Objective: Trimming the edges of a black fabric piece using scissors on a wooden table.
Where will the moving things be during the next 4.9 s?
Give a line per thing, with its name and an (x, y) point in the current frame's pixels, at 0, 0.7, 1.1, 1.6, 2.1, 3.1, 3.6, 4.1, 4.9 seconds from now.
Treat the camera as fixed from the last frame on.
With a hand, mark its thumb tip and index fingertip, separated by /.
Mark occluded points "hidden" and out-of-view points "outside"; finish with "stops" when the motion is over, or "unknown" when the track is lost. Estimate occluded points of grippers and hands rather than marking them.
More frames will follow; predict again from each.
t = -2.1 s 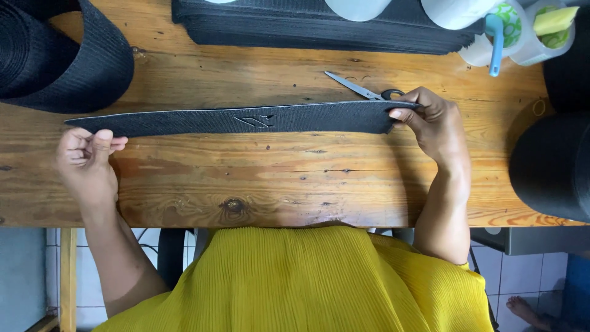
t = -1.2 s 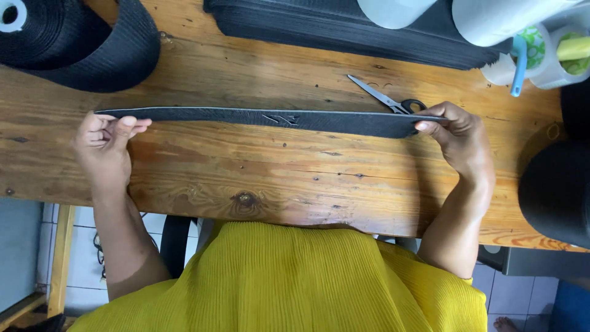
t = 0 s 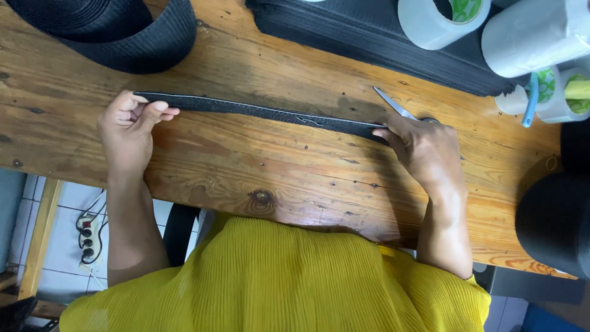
layered black fabric strips with logo: (297, 118) (325, 117) (343, 118) (341, 118) (336, 118) (334, 120) (325, 120) (337, 125) (292, 118)
left hand: (163, 100)/(150, 111) (190, 92)/(181, 101) (208, 84)/(200, 91) (208, 86)/(198, 90) (198, 82)/(188, 87) (192, 82)/(181, 84) (182, 90)/(163, 68) (329, 124)/(326, 109) (328, 108)/(311, 106)
right hand: (379, 128)/(389, 128) (400, 128)/(417, 137) (413, 129)/(427, 136) (413, 129)/(425, 136) (407, 129)/(421, 140) (405, 134)/(412, 135) (399, 136)/(405, 141) (406, 141)/(403, 145) (411, 134)/(423, 108)

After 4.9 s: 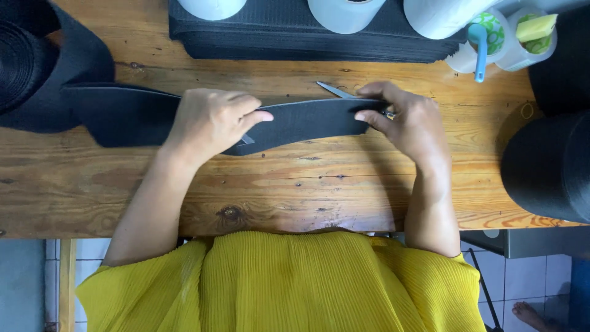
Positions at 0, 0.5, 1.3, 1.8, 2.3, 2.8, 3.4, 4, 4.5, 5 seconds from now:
layered black fabric strips with logo: (236, 132) (222, 130) (210, 142) (201, 144) (195, 141) (194, 140) (190, 141) stops
left hand: (267, 114)/(251, 116) (253, 106)/(227, 113) (240, 116)/(224, 127) (236, 120)/(228, 119) (304, 110)/(293, 96) (323, 110)/(303, 107) (321, 118)/(305, 103) (320, 116)/(305, 100) (320, 114)/(303, 107) (324, 116)/(312, 99)
right hand: (358, 119)/(361, 91) (365, 118)/(362, 109) (340, 126)/(351, 129) (332, 129)/(348, 132) (332, 129)/(346, 133) (331, 131)/(336, 134) (330, 131)/(335, 133) (347, 115)/(342, 107) (374, 109)/(374, 103) (336, 125)/(341, 102)

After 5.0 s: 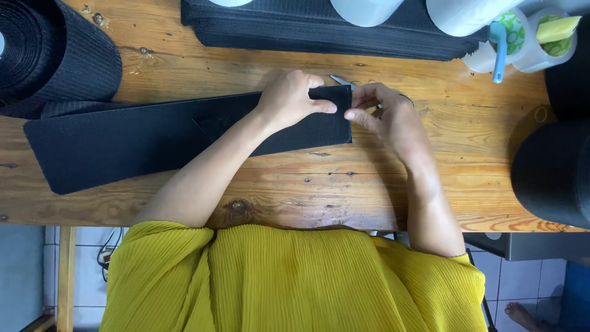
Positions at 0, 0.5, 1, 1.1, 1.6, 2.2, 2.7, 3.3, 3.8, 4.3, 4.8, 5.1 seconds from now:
layered black fabric strips with logo: (199, 132) (223, 130) (282, 133) (288, 133) (347, 117) (361, 110) (361, 112) (362, 111) (363, 112) (364, 112) (364, 115) (358, 115)
left hand: (338, 110)/(325, 92) (339, 115)/(331, 103) (289, 115)/(289, 104) (299, 114)/(299, 111) (282, 113)/(280, 100) (232, 103)/(216, 101) (229, 110)/(221, 103) (229, 110)/(222, 102) (230, 110)/(222, 105) (230, 109)/(223, 103) (229, 110)/(222, 105) (224, 109)/(217, 106)
right hand: (350, 120)/(356, 96) (359, 111)/(364, 104) (407, 107)/(414, 96) (391, 114)/(402, 78) (384, 113)/(398, 112) (412, 113)/(420, 108) (411, 120)/(417, 109) (411, 117)/(417, 111) (412, 118)/(420, 112) (412, 118)/(421, 113) (411, 118)/(425, 115) (407, 121)/(418, 113)

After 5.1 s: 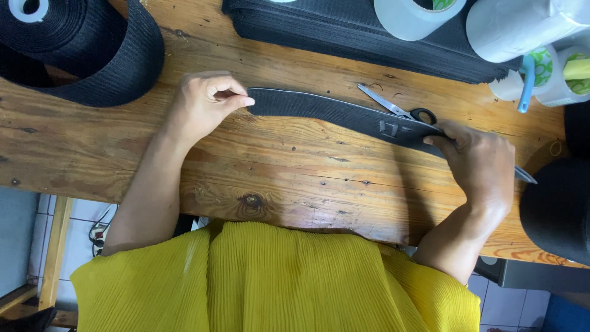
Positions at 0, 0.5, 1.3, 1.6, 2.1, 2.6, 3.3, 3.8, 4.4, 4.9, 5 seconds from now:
layered black fabric strips with logo: (383, 126) (306, 131) (288, 124) (285, 132) (257, 121) (252, 123) (233, 123) (231, 113) (228, 110) (224, 113) (223, 114)
left hand: (251, 103)/(246, 99) (164, 107)/(153, 108) (178, 113)/(151, 87) (292, 136)/(284, 119) (271, 113)/(256, 112) (263, 118)/(257, 114) (255, 106)/(251, 98) (340, 114)/(321, 112) (341, 108)/(318, 107) (351, 111)/(322, 104) (348, 109)/(325, 101)
right hand: (428, 139)/(440, 132) (362, 136)/(359, 128) (330, 131)/(337, 120) (327, 137)/(324, 133) (364, 134)/(366, 118) (364, 135)/(369, 134) (350, 119)/(354, 121) (355, 117)/(354, 109) (363, 120)/(366, 122) (387, 110)/(388, 102) (402, 115)/(406, 107)

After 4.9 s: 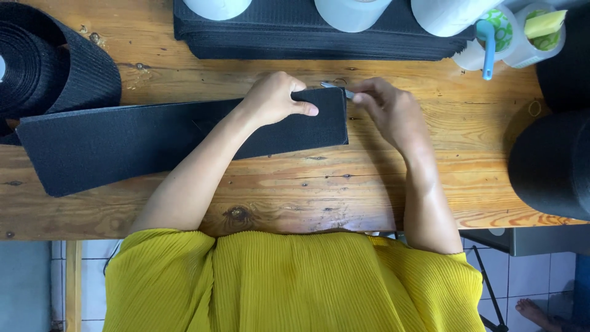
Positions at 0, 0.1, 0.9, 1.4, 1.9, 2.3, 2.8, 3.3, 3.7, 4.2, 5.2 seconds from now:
black-handled scissors: (358, 98) (358, 98) (380, 113) (362, 153) (351, 155) (348, 126) (354, 115) (346, 113) stops
left hand: (319, 109)/(290, 107) (317, 107)/(294, 103) (314, 105)/(299, 92) (315, 106)/(304, 75) (319, 101)/(277, 84) (311, 84)/(275, 75) (303, 72)/(290, 73) (303, 71)/(279, 78) (303, 71)/(277, 76) (303, 70)/(283, 74) (303, 69)/(288, 73)
right hand: (353, 102)/(352, 94) (370, 103)/(372, 95) (387, 131)/(396, 123) (362, 177)/(356, 170) (355, 180)/(352, 177) (362, 153)/(354, 147) (360, 143)/(354, 133) (355, 141)/(353, 132) stops

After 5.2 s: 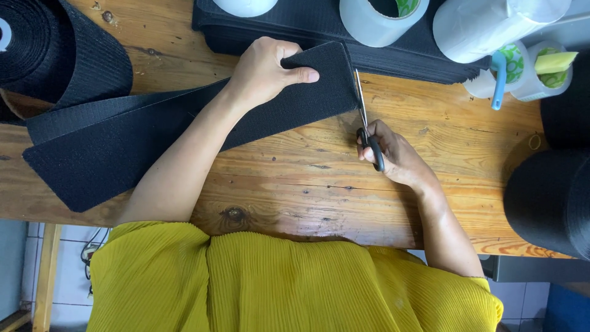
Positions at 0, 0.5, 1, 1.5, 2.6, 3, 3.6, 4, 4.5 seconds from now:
right hand: (362, 151)/(363, 144) (360, 150)/(365, 143) (361, 148)/(368, 143) (358, 148)/(365, 140) (358, 148)/(366, 140) (360, 148)/(367, 140) (360, 148)/(368, 140) (358, 146)/(372, 138) (359, 143)/(373, 136)

